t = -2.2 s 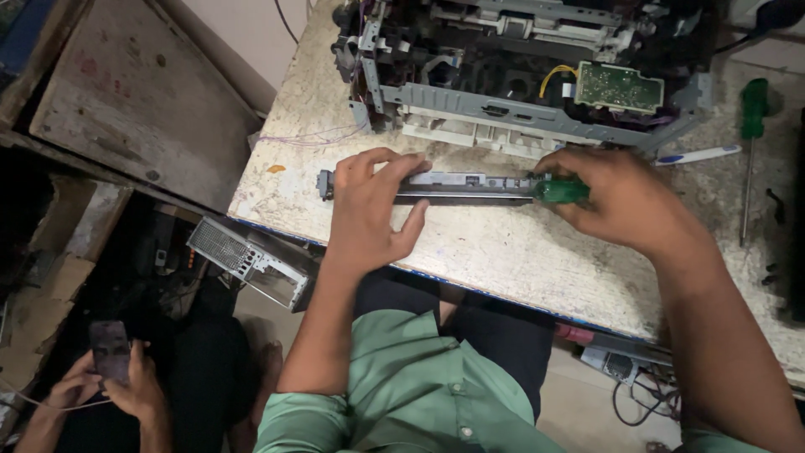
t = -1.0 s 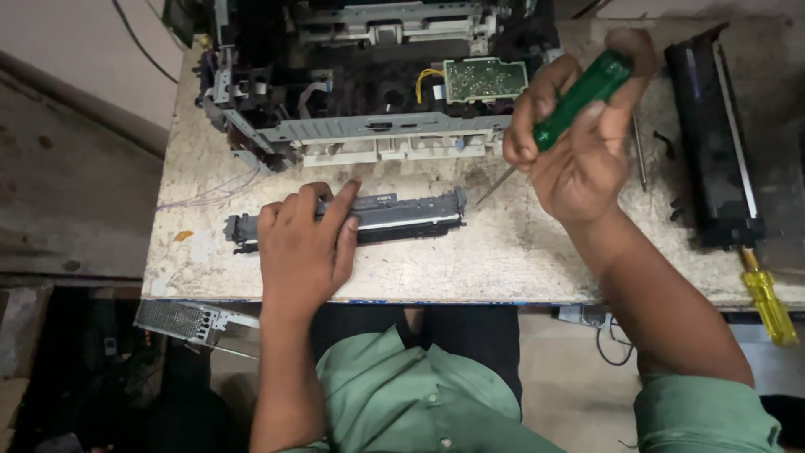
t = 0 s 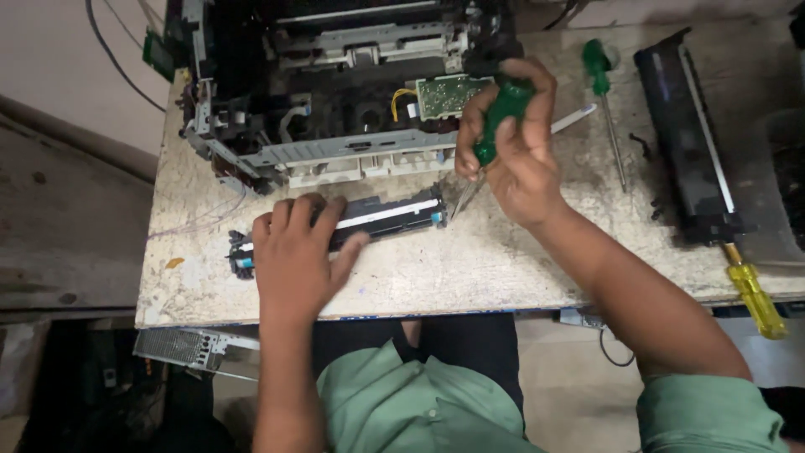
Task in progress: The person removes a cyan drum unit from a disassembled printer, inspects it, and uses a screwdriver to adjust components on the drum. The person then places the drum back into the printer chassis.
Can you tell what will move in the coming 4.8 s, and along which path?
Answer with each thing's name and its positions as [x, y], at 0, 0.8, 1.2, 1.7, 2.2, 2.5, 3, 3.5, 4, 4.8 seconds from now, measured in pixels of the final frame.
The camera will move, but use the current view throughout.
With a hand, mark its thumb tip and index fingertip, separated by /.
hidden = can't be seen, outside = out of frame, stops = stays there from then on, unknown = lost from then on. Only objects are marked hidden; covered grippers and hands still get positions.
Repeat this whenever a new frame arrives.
cyan drum unit: [340, 232] [341, 228] [343, 226] [341, 227] [345, 233] [342, 232] [338, 224] [322, 220] [323, 223] [316, 225]
dark green-handled screwdriver: [491, 141] [444, 189] [426, 209] [438, 188] [434, 209] [432, 191] [449, 173] [451, 177] [450, 187] [474, 175]
left hand: [364, 237]/[343, 199] [366, 239]/[353, 215] [363, 238]/[350, 215] [360, 236]/[349, 212] [360, 233]/[348, 211] [372, 254]/[361, 217] [345, 236]/[353, 208] [346, 223]/[337, 198] [351, 231]/[345, 203] [353, 229]/[343, 203]
right hand: [506, 118]/[512, 75] [433, 180]/[417, 150] [433, 238]/[399, 197] [437, 212]/[412, 183] [438, 227]/[404, 193] [430, 212]/[409, 193] [423, 198]/[420, 175] [436, 216]/[428, 182] [430, 227]/[421, 189] [434, 194]/[427, 166]

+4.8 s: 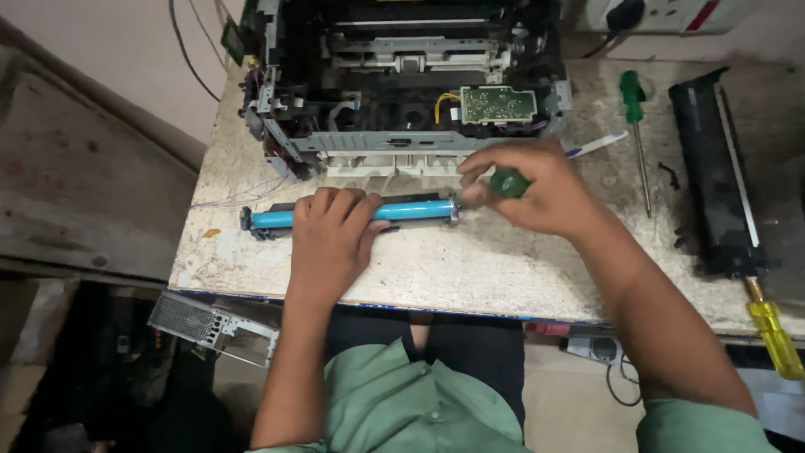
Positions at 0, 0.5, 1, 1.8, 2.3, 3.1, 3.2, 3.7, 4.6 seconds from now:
cyan drum unit: [350, 215] [348, 234] [319, 242] [308, 241] [338, 228] [356, 220] [355, 218] stops
dark green-handled screwdriver: [506, 185] [492, 174] [490, 175] [493, 172] [480, 187] [478, 185] [479, 187] [471, 199] [479, 197]
left hand: [383, 224]/[378, 197] [352, 233]/[336, 216] [305, 242]/[292, 221] [291, 245]/[279, 221] [338, 231]/[319, 212] [385, 225]/[376, 201] [386, 224]/[377, 200] [379, 225]/[378, 202] [360, 233]/[374, 191]
right hand: [465, 199]/[461, 172] [492, 185]/[468, 158] [485, 189]/[469, 161] [479, 188]/[467, 161] [481, 198]/[461, 168] [473, 203]/[466, 171] [476, 204]/[469, 170] [469, 185]/[457, 174] [453, 219]/[452, 185]

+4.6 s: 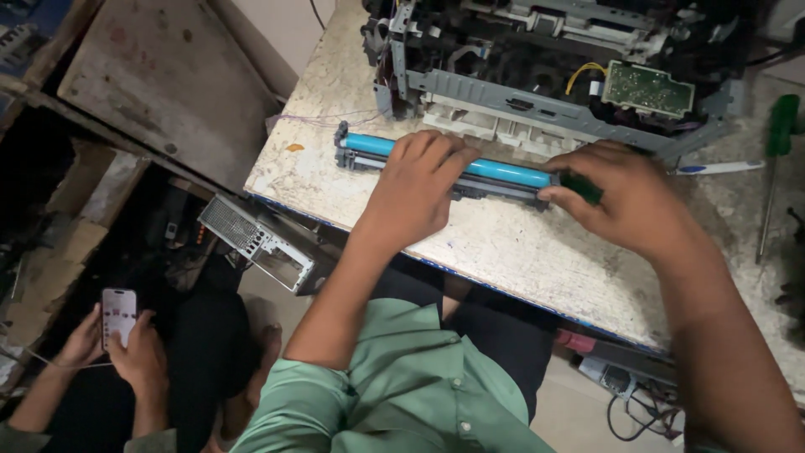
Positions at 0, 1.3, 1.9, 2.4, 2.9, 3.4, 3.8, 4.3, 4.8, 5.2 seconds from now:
dark green-handled screwdriver: [580, 187] [600, 189] [595, 185] [604, 181] [661, 193] stops
left hand: [442, 189]/[473, 150] [464, 184]/[480, 149] stops
right hand: [543, 203]/[551, 167] [546, 226]/[549, 166] [573, 207]/[569, 164] [572, 189]/[571, 156] [695, 142]/[715, 153] [735, 167]/[776, 141] [743, 190]/[751, 161] outside outside outside

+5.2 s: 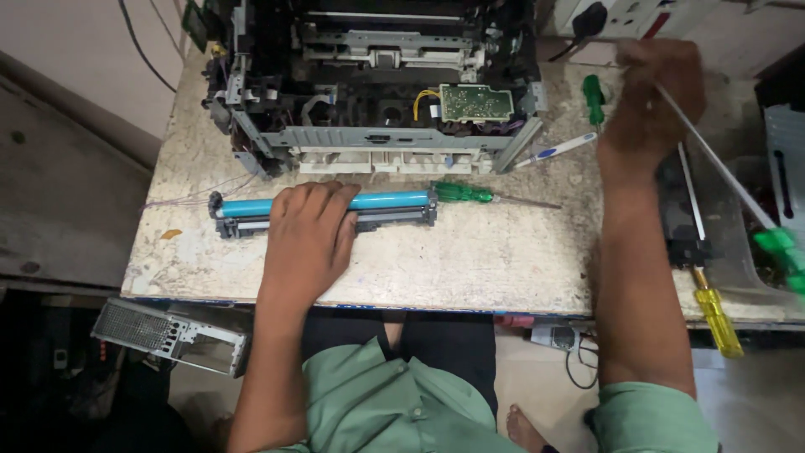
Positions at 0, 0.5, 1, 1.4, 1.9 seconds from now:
long green-handled screwdriver: hidden [674, 229] [560, 239] [588, 199] [532, 292]
left hand: [354, 220]/[355, 186] [367, 229]/[357, 188] [418, 236]/[405, 180] [416, 236]/[403, 185] [390, 224]/[356, 164]
right hand: [633, 63]/[623, 50] [524, 158]/[487, 144] [444, 185]/[436, 167] [446, 183]/[449, 170] [461, 166]/[442, 143]

